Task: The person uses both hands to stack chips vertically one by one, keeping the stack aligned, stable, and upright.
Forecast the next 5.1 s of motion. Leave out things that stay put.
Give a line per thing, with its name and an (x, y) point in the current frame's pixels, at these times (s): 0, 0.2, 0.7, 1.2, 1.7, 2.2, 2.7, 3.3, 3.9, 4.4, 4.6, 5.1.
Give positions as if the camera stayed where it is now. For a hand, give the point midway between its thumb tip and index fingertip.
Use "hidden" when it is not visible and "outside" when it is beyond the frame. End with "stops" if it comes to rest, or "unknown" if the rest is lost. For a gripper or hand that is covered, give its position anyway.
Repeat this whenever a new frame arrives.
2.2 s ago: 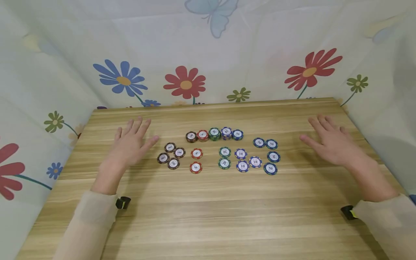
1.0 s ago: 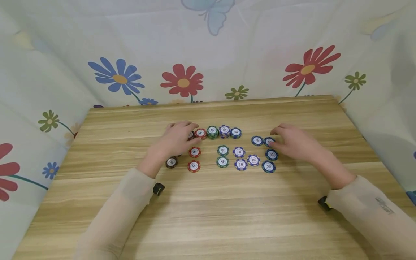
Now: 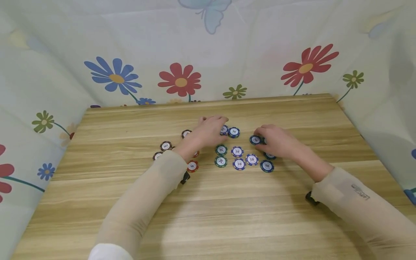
blue poker chip: (255, 140) (255, 140) (256, 140) (256, 140) (256, 140) (255, 137) (245, 132) (238, 131) (235, 131) stops
right hand: (257, 141) (256, 141) (257, 140) (256, 140) (256, 139) (256, 139) (246, 133) (239, 133) (236, 132) (247, 129) (259, 132) (269, 140)

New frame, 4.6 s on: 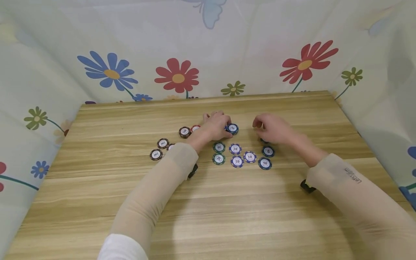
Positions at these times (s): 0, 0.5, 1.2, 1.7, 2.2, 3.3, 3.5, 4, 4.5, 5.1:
blue poker chip: (265, 140) (265, 140) (265, 137) (258, 130) (242, 127) (234, 128) stops
right hand: (257, 130) (267, 138) (266, 139) (259, 132) (243, 130) (236, 129) (236, 129) (255, 132) (267, 150) (268, 151)

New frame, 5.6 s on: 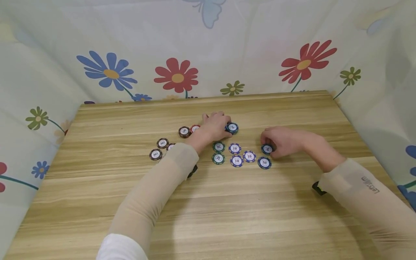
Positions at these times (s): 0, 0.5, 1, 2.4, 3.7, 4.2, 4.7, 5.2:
blue poker chip: (267, 149) (257, 136) (242, 126) (232, 127) stops
blue poker chip: (265, 162) (265, 162) (265, 162) (265, 162) (263, 162) (264, 162) (263, 149) (252, 131)
right hand: (268, 149) (258, 138) (243, 129) (236, 128) (264, 163) (265, 163) (263, 150) (252, 133)

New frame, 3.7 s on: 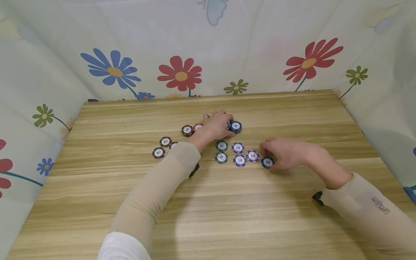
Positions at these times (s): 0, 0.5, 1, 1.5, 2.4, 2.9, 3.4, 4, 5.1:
blue poker chip: (267, 162) (268, 162) (266, 149) (256, 130) (239, 125) (236, 125) stops
left hand: (237, 128) (237, 128) (237, 128) (237, 128) (237, 128) (236, 127) (236, 127) (228, 127) (228, 127)
right hand: (267, 163) (269, 163) (266, 150) (255, 133) (239, 127) (237, 126) (237, 126) (238, 126) (243, 135)

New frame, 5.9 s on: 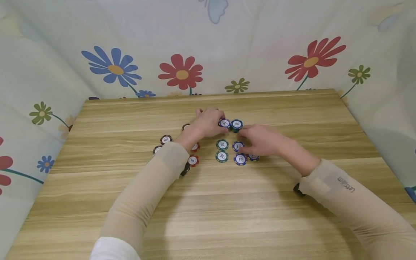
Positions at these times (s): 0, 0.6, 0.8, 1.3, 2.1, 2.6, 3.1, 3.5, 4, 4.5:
purple poker chip: (254, 157) (254, 157) (254, 157) (254, 154) (247, 136) (238, 124) (231, 123) (226, 123) stops
right hand: (241, 145) (249, 147) (252, 153) (254, 155) (248, 138) (240, 126) (233, 123) (228, 124) stops

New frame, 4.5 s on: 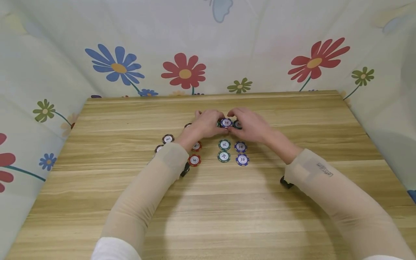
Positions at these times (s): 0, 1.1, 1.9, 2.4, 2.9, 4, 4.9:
purple poker chip: (242, 160) (242, 160) (243, 161) (244, 162) (242, 141) (229, 122) (226, 122)
right hand: (231, 124) (249, 158) (244, 162) (247, 162) (244, 143) (231, 124) (228, 122)

